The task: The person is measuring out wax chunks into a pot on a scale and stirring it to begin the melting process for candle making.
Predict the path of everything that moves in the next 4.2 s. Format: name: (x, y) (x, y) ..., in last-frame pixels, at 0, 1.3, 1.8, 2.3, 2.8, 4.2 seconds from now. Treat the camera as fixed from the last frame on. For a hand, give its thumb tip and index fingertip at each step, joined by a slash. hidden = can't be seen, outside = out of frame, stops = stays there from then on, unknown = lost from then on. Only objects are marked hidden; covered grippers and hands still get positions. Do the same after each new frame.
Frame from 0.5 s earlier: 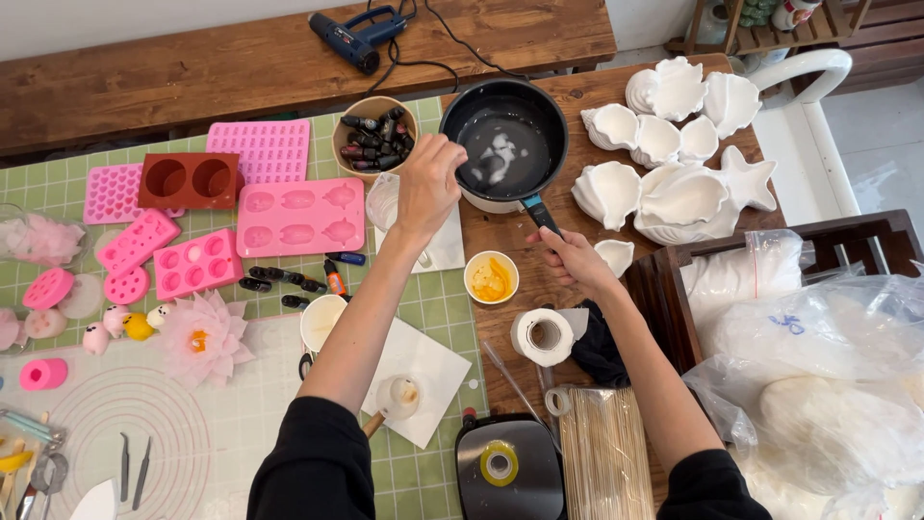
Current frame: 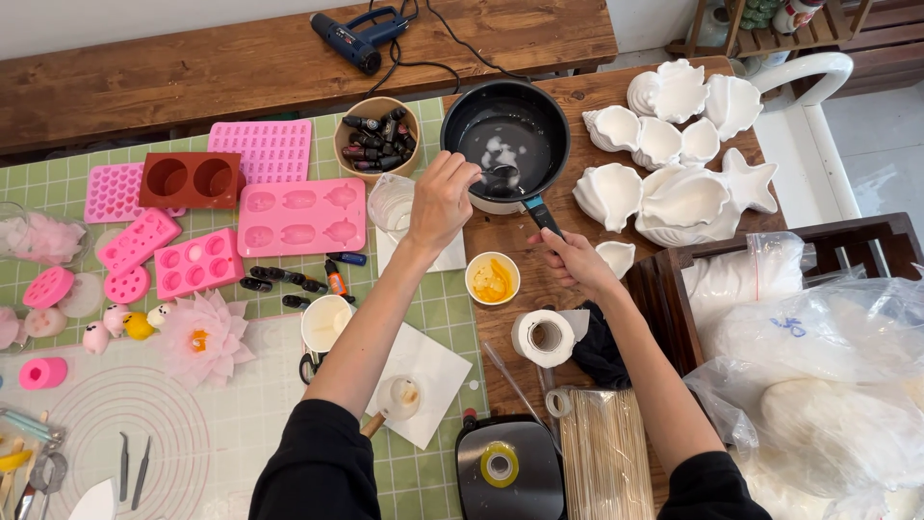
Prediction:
metal spoon: (491, 176) (460, 149) (488, 170) (524, 181) (515, 175) (452, 139)
left hand: (469, 179)/(474, 177) (418, 114)/(419, 122) (480, 152)/(484, 149) (506, 210)/(515, 204) (483, 183)/(498, 180) (407, 141)/(417, 150)
right hand: (545, 231)/(531, 245) (542, 231)/(529, 246) (542, 231)/(527, 246) (543, 230)/(529, 245) (542, 231)/(528, 246) (613, 297)/(619, 277)

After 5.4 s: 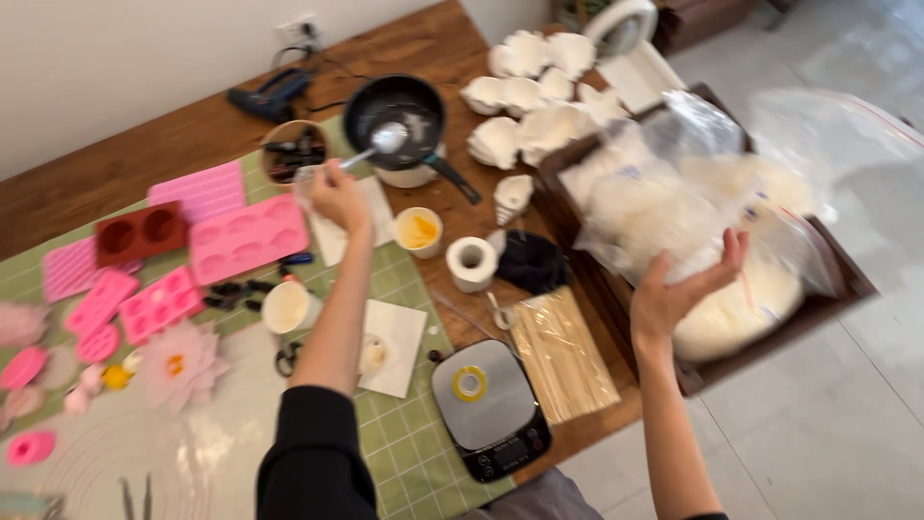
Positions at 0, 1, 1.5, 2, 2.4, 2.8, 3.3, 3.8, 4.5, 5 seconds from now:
metal spoon: (367, 152) (397, 151) (385, 115) (405, 115) (421, 114) (428, 119) (412, 136) (395, 153) (374, 152) (375, 350)
left hand: (332, 161)/(340, 167) (346, 139)/(352, 146) (350, 111)/(353, 108) (410, 139)/(411, 136) (417, 133)/(418, 132) (413, 128)/(420, 123) (361, 127)/(363, 123) (369, 156)/(377, 136) (346, 165)/(350, 162) (352, 392)/(352, 379)
right hand: (664, 258)/(736, 235) (494, 190)/(497, 172) (475, 194)/(482, 177) (471, 195)/(476, 178) (471, 195)/(476, 177) (472, 196)/(477, 179) (472, 197)/(477, 180) (473, 199)/(478, 181) (476, 206)/(490, 171) (506, 338)/(500, 322)

